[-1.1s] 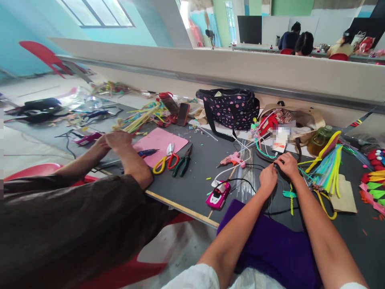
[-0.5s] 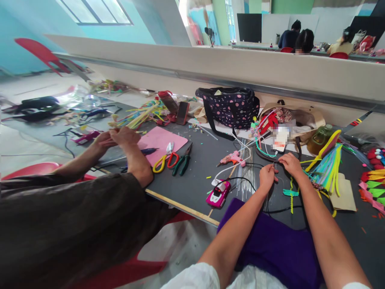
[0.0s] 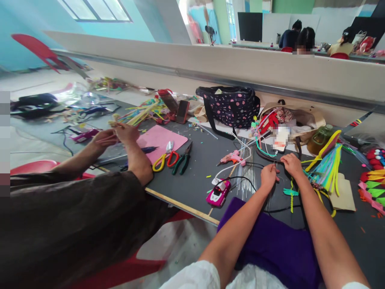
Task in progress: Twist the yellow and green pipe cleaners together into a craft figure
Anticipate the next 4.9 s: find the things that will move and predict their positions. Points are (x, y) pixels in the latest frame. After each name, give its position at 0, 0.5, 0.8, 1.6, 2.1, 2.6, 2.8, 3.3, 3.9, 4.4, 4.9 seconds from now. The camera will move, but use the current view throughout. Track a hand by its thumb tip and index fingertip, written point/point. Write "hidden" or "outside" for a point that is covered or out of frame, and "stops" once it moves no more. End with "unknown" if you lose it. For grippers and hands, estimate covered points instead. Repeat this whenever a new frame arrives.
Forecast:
thin silvery wire: (276, 165) (274, 168) (274, 170) (275, 171) (276, 169) (273, 176) (275, 180) (279, 182) (278, 181) (279, 183) (280, 184)
right hand: (283, 160)/(280, 161) (286, 168)/(284, 169) (277, 177)/(281, 176) (277, 180)/(275, 179) (277, 179)/(271, 179) (278, 182)/(277, 182) (279, 185)/(280, 186) (284, 188)/(286, 191) (283, 187)/(282, 186) (284, 187)/(285, 190) (286, 187)/(287, 190)

